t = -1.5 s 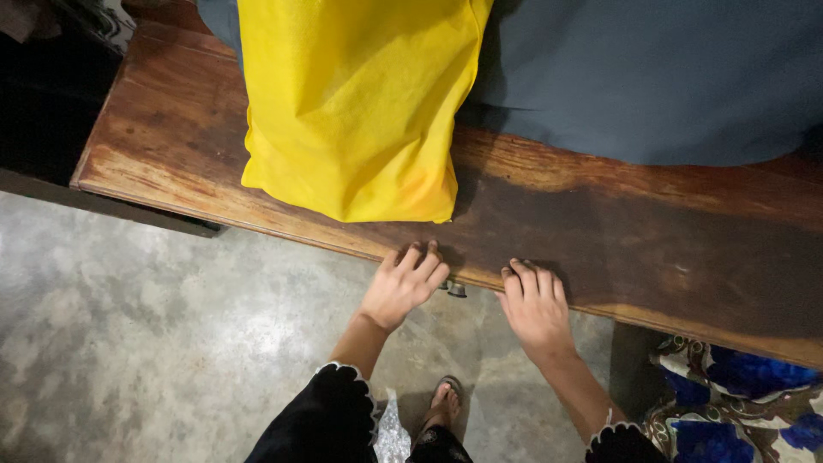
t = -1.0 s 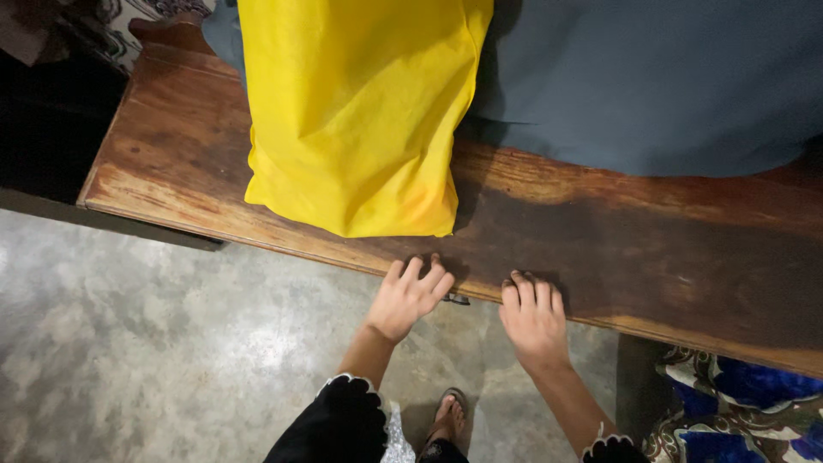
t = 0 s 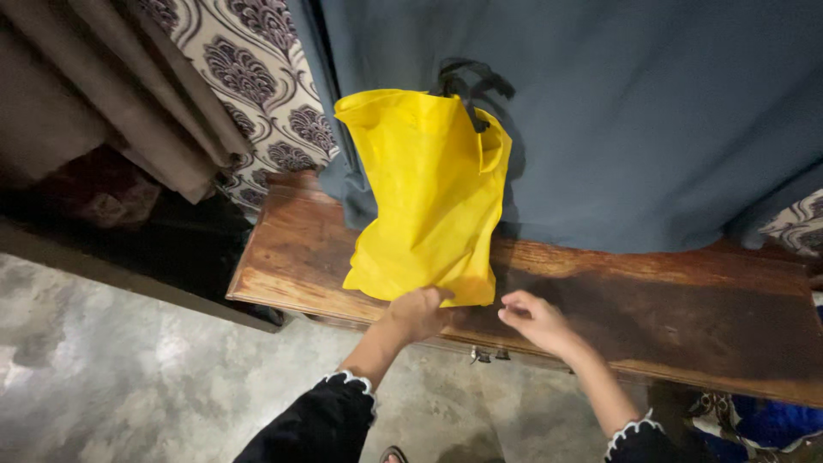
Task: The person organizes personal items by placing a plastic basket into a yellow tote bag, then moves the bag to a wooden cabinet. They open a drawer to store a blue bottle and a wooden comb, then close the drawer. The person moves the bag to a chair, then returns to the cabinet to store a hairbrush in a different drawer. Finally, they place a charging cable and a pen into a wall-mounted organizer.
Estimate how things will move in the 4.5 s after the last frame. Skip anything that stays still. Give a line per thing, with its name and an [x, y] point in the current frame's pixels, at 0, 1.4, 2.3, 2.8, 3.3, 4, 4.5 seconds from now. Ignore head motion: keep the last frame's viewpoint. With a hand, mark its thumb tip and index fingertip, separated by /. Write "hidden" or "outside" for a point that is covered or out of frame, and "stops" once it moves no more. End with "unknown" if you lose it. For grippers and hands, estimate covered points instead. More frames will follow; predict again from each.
yellow tote bag: [427, 195] [433, 210] [347, 294] [150, 450] outside outside outside
left hand: [456, 316]/[447, 298] [389, 146]/[371, 135] [204, 283]/[236, 266] outside/[17, 435] outside outside outside
right hand: [500, 314]/[504, 301] [493, 139]/[477, 141] [357, 164]/[350, 194] [140, 326]/[142, 311] outside outside outside

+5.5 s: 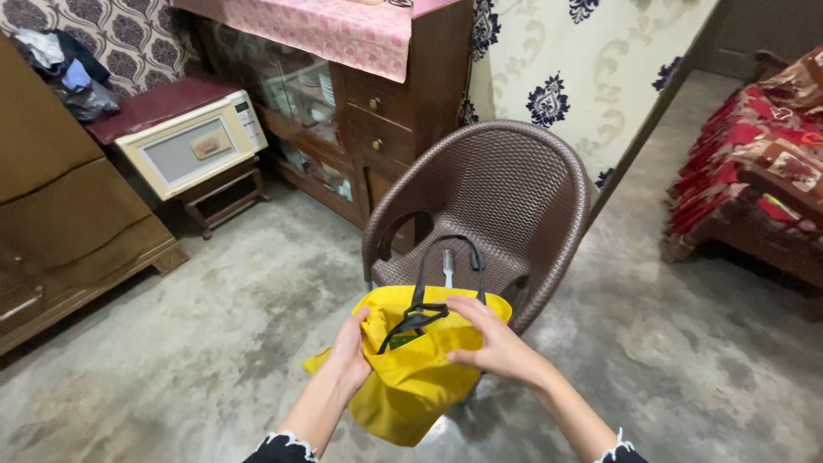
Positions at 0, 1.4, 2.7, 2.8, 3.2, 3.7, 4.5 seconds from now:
yellow tote bag: [411, 364] [416, 219] [424, 189] stops
small black walkie-talkie: [477, 260] [477, 260] [477, 260] [477, 260] [477, 260] [478, 265] [486, 242]
left hand: [368, 307]/[393, 303] [377, 184]/[393, 183] [412, 147]/[403, 143] [440, 161]/[439, 156] [478, 220]/[481, 219] [472, 259]/[467, 262] [479, 240]/[483, 239]
right hand: [448, 359]/[444, 303] [491, 207]/[484, 201] [490, 245]/[486, 245] [490, 248]/[486, 248] [491, 255]/[487, 254] [490, 271]/[488, 270] [490, 234]/[489, 237]

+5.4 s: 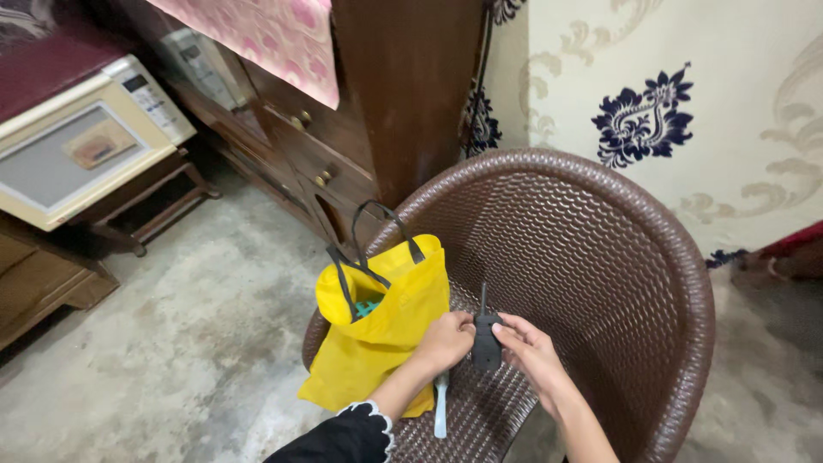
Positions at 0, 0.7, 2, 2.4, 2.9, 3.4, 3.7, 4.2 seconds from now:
yellow tote bag: [382, 328] [393, 326] [369, 352] [371, 345] [358, 342] [381, 348] [389, 356] [377, 361]
small black walkie-talkie: [486, 341] [471, 300] [394, 280] [405, 302] [399, 338] hidden hidden hidden
left hand: [471, 324]/[471, 317] [415, 298]/[382, 258] [404, 343]/[421, 326] [373, 371]/[385, 353] [399, 393]/[387, 378] [342, 344]/[344, 328] [342, 332]/[346, 305] [308, 346]/[323, 324]
right hand: [499, 329]/[493, 318] [483, 284]/[477, 275] [412, 279]/[421, 267] [417, 303]/[426, 287] [399, 345]/[393, 320] [456, 331]/[449, 298] [465, 321]/[467, 286] [465, 295]/[440, 302]

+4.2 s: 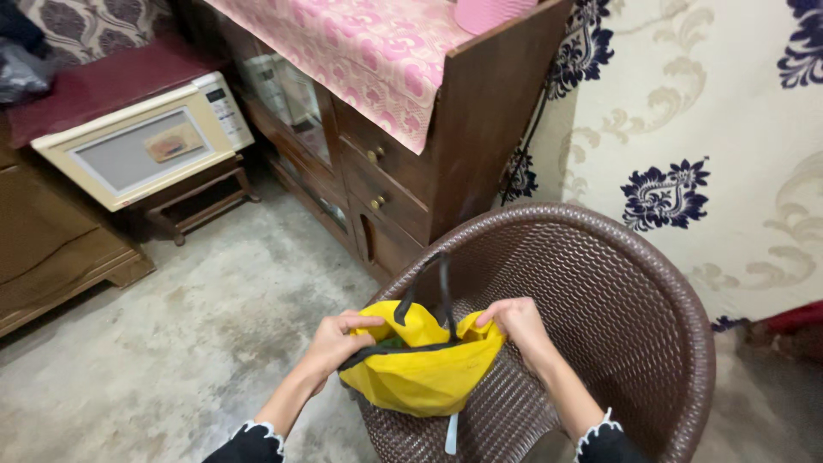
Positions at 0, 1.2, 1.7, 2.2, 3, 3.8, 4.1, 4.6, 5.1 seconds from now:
yellow tote bag: [422, 364] [197, 248] [150, 207] [143, 141] [81, 65] outside outside outside outside
left hand: [369, 343]/[381, 326] [58, 198]/[78, 160] [15, 163]/[25, 139] [26, 111]/[27, 93] outside outside outside outside outside
right hand: [502, 319]/[480, 322] [236, 153]/[211, 122] [181, 115]/[163, 91] [164, 54]/[142, 38] outside outside outside outside outside

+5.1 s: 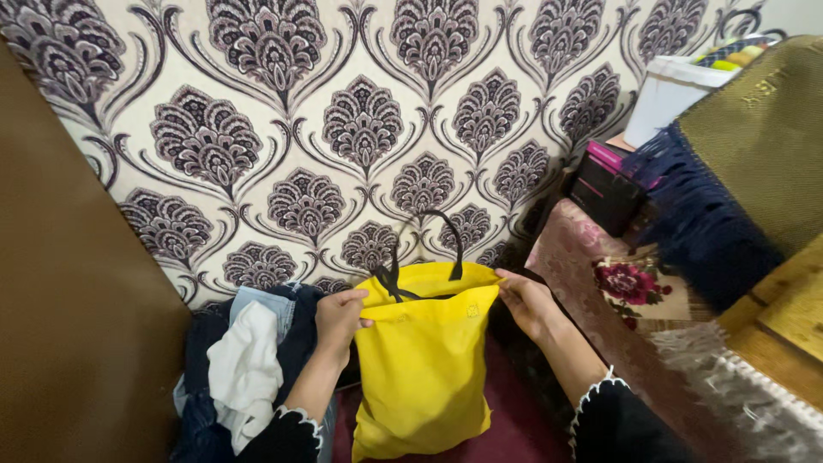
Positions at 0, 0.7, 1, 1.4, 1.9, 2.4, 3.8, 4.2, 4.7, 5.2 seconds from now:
yellow tote bag: [422, 363] [413, 346] [418, 350] [418, 350] [418, 350] [418, 350] hidden hidden hidden hidden
left hand: [357, 301]/[366, 294] [354, 287]/[348, 271] [409, 296]/[409, 276] [484, 323]/[493, 309] [628, 412]/[647, 407] outside unknown
right hand: [506, 285]/[498, 272] [504, 285]/[507, 261] [534, 314]/[529, 287] [613, 375]/[598, 350] outside unknown

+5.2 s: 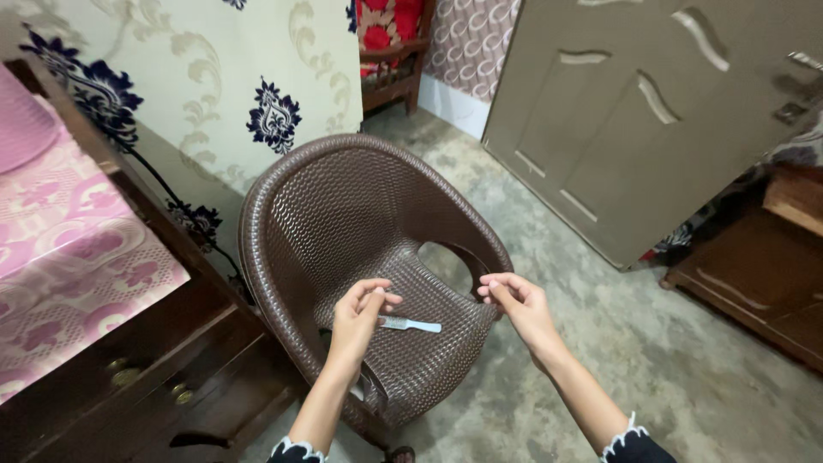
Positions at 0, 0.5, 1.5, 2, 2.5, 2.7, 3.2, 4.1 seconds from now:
light blue hairbrush: [408, 324] [408, 324] [402, 331] [400, 326] [414, 292] [427, 276] [482, 249] [724, 310]
left hand: [379, 292]/[389, 286] [375, 295]/[381, 293] [370, 330]/[370, 342] [367, 327]/[372, 338] [379, 282]/[390, 291] [389, 259]/[403, 270] [441, 225]/[457, 237] [690, 272]/[679, 277]
right hand: [495, 284]/[483, 282] [450, 276]/[444, 278] [420, 331]/[421, 316] [418, 320]/[415, 312] [430, 293]/[430, 284] [443, 278]/[443, 269] [519, 252]/[515, 253] [780, 329]/[767, 332]

